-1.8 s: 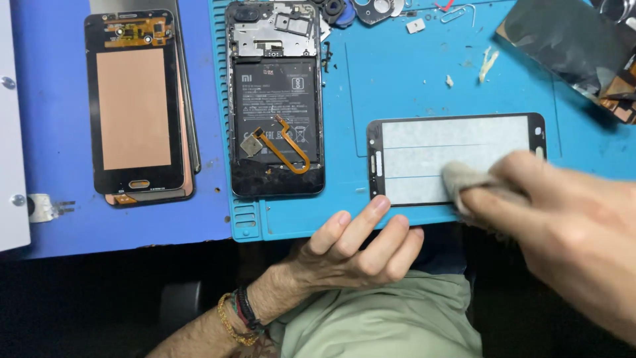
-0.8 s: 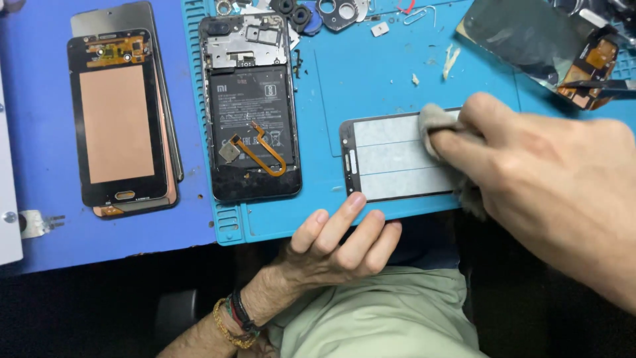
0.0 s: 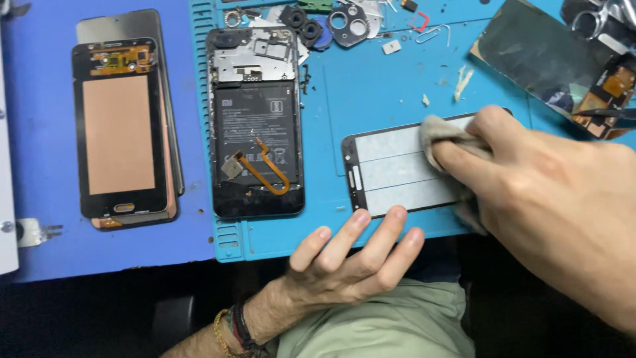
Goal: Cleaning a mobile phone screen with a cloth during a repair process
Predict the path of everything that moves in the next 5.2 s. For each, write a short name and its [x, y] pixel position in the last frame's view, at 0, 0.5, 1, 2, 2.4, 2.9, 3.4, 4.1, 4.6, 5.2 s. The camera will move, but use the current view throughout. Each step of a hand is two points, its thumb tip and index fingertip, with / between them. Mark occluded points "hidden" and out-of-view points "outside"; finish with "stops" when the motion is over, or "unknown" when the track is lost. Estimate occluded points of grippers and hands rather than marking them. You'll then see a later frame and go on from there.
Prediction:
grey cleaning cloth: [452, 142] [456, 151] [461, 151] [454, 145] [467, 157] [457, 143] [454, 148] [457, 150] [490, 169] [501, 168]
left hand: [420, 246]/[420, 238] [417, 236]/[415, 231] [419, 236]/[413, 229] [417, 234]/[413, 226] [417, 231]/[415, 223] [419, 234]/[415, 223] [418, 234]/[416, 226] [417, 240]/[418, 231] [415, 240]/[417, 233] [412, 240]/[417, 236]
right hand: [478, 197]/[449, 170] [498, 192]/[437, 170] [494, 167]/[447, 145] [496, 157]/[452, 152] [505, 173]/[452, 158] [496, 152]/[458, 146] [486, 159]/[444, 143] [497, 174]/[450, 162] [504, 202]/[459, 185] [522, 202]/[474, 188]

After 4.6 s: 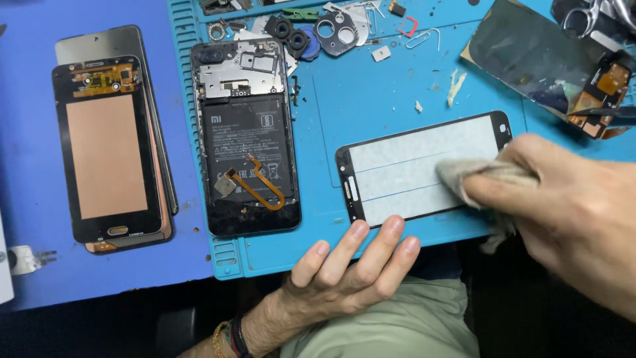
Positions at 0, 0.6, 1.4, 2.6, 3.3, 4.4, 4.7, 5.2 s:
grey cleaning cloth: [477, 178] [488, 176] [436, 206] [439, 209] [467, 217] [531, 192] [538, 196] [524, 142]
left hand: [408, 250]/[408, 245] [405, 251]/[408, 248] [405, 259]/[413, 246] [411, 262]/[415, 252] [414, 260]/[417, 252] [412, 253]/[418, 249] [415, 254]/[418, 248] [416, 250]/[421, 251]
right hand: [492, 210]/[448, 194] [509, 209]/[463, 196] [482, 227]/[434, 224] [489, 223]/[444, 217] [510, 231]/[464, 226] [540, 197]/[510, 193] [543, 202]/[510, 190] [553, 160]/[522, 160]

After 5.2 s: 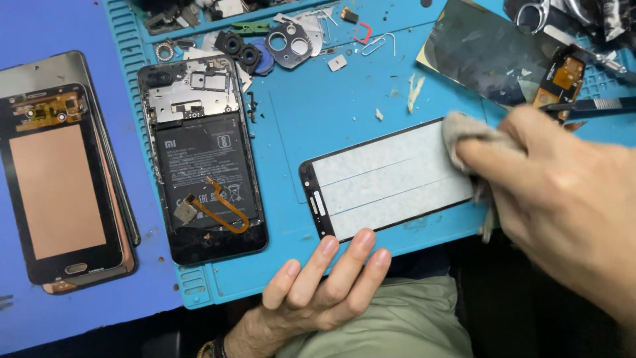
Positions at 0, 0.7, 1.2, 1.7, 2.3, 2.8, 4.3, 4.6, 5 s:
grey cleaning cloth: [475, 139] [463, 206] [425, 152] [419, 135] [390, 171] [591, 144] hidden outside outside
black-framed phone screen glass: [392, 179] [389, 181] [382, 181] [379, 184] [378, 184] [377, 184] [391, 173] [381, 186] [374, 180]
left hand: [381, 254]/[381, 256] [379, 257]/[377, 259] [376, 258]/[373, 257] [375, 265]/[374, 258] [371, 269]/[370, 260] [372, 268]/[373, 271] [429, 240]/[396, 178] [423, 308]/[388, 204] [410, 290]/[383, 205]
right hand: [503, 155]/[475, 156] [482, 206]/[450, 187] [454, 182]/[433, 177] [448, 206]/[414, 186] [432, 213]/[398, 195] [577, 142]/[581, 104] outside outside [481, 131]/[486, 109]

